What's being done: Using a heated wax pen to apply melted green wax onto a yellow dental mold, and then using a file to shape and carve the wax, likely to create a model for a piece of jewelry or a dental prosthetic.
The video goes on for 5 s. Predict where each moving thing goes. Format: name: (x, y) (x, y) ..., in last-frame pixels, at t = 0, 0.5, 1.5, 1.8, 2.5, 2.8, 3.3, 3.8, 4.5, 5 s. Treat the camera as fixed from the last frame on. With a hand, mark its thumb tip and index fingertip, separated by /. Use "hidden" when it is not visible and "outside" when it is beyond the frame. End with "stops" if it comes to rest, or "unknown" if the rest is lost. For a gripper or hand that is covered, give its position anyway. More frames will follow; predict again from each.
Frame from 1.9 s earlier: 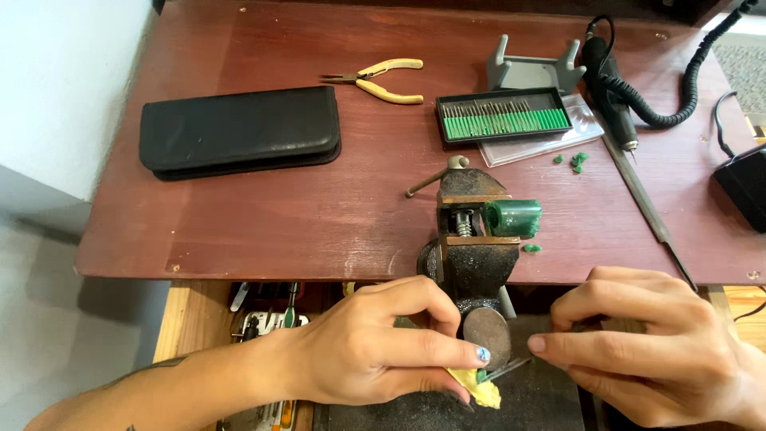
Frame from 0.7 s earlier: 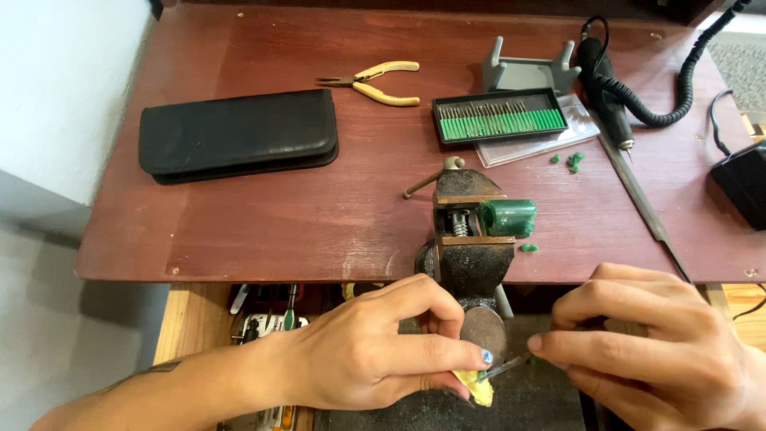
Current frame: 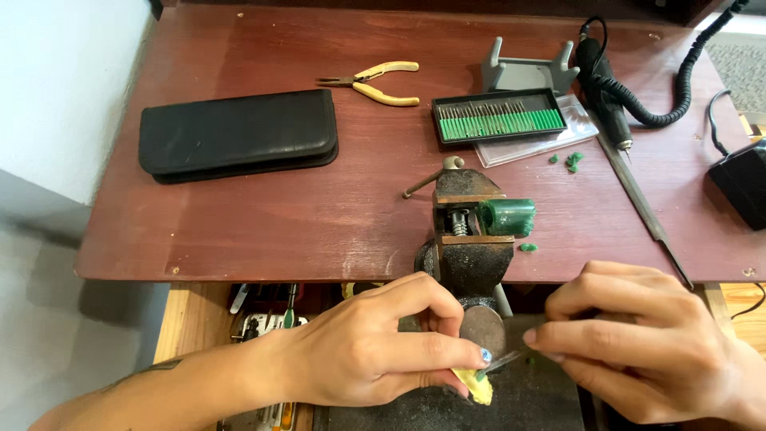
yellow dental mold with green wax: (475, 384) (476, 386) (473, 390) (474, 391) (473, 390) (471, 391) (470, 388) (464, 397) (497, 405) (456, 398)
small metal needle file: (505, 360) (503, 364) (511, 370) (505, 370) (500, 373) (498, 372) (497, 368) (547, 322) (561, 350) (539, 316)
left hand: (465, 379)/(481, 358) (465, 380)/(481, 359) (462, 388)/(474, 358) (466, 385)/(472, 362) (463, 385)/(467, 360) (460, 385)/(465, 360) (458, 383)/(464, 358) (448, 400)/(464, 360) outside/(484, 363) outside/(473, 397)
right hand: (548, 346)/(528, 337) (545, 347)/(527, 340) (554, 349)/(536, 344) (543, 347)/(526, 343) (541, 356)/(520, 349) (538, 352)/(519, 349) (537, 351)/(519, 348) (571, 346)/(542, 342) (512, 402)/(498, 350) (542, 402)/(522, 343)

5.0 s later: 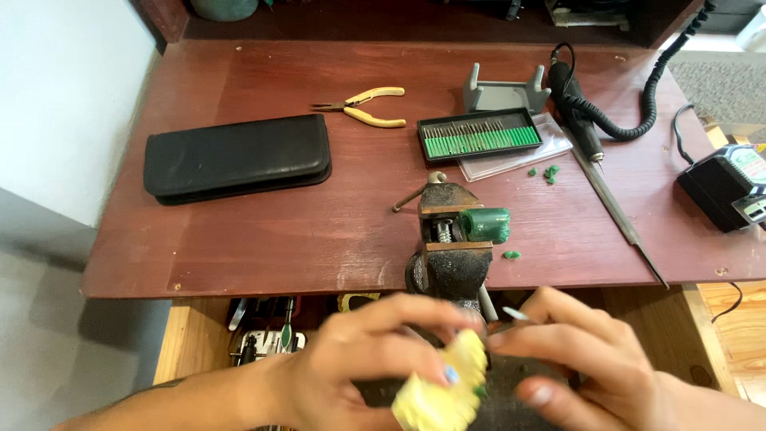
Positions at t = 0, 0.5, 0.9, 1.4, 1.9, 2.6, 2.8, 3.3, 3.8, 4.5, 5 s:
yellow dental mold with green wax: (440, 387) (415, 346) (423, 351) stops
small metal needle file: (518, 315) (492, 343) (479, 345) (477, 350) (476, 349) (466, 351) (469, 351) (480, 352) (465, 349) (478, 356) (471, 355)
left hand: (426, 424)/(456, 386) (422, 409)/(422, 301) (434, 410)/(418, 342) (434, 401)/(418, 333) (434, 398)/(416, 331) (427, 396)/(417, 331) (423, 392)/(415, 329) (419, 388)/(424, 324) (415, 384)/(432, 321) (407, 374)/(421, 330) (401, 376)/(427, 337)
right hand: (524, 394)/(504, 341) (538, 352)/(522, 325) (528, 358)/(507, 341) (517, 354)/(502, 343) (512, 356)/(494, 341) (509, 355)/(493, 343) (509, 350)/(492, 339) (527, 351)/(507, 333) (511, 353)/(486, 338) (521, 356)/(498, 338) (516, 354)/(494, 340)

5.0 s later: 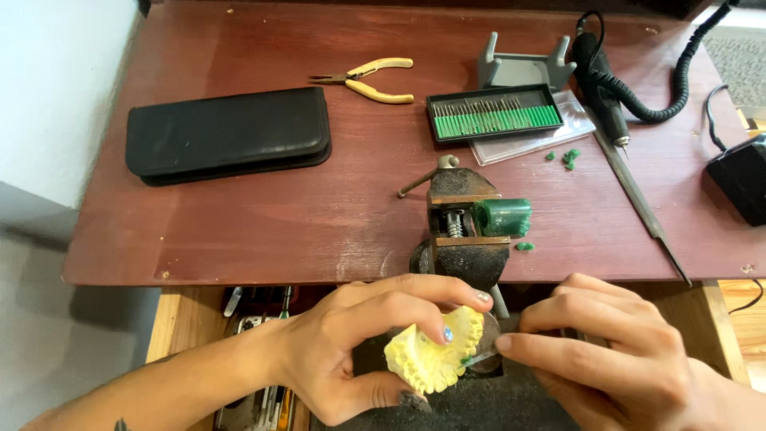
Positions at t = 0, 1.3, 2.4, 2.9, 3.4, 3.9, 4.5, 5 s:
left hand: (409, 391)/(438, 343) (421, 400)/(442, 347) (418, 397)/(441, 343) (430, 402)/(464, 337) stops
right hand: (533, 358)/(508, 342) (532, 344)/(511, 335) (541, 359)/(514, 342) (546, 367)/(517, 339) (549, 360)/(521, 338) (547, 359)/(518, 337) (551, 366)/(520, 342) (559, 361)/(523, 343)

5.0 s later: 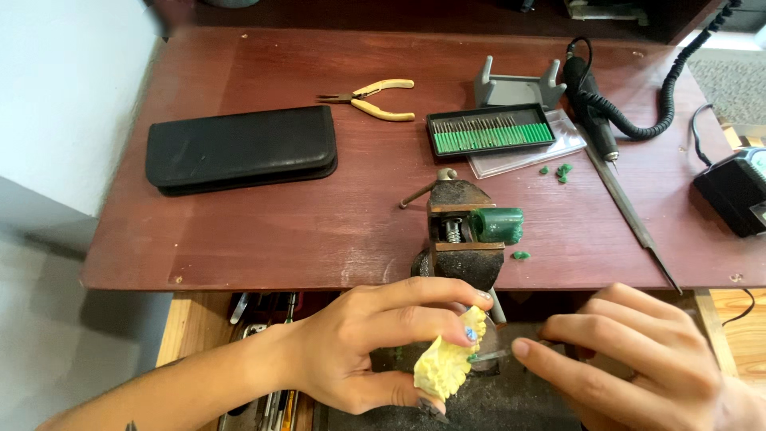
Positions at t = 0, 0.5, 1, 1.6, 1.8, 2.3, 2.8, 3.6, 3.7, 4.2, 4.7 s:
left hand: (438, 398)/(468, 340) (439, 397)/(470, 340) (440, 400)/(471, 339) (436, 394)/(469, 340) (435, 397)/(469, 340) (425, 391)/(446, 343) (425, 391)/(438, 348) (431, 398)/(440, 355) stops
right hand: (556, 361)/(522, 345) (549, 362)/(518, 340) (544, 362)/(514, 341) (544, 363)/(514, 342) (543, 360)/(514, 339) (530, 349)/(510, 339) (532, 346)/(511, 336) (537, 345)/(514, 335) (538, 344)/(516, 335) (531, 346)/(511, 335) (530, 349)/(510, 339)

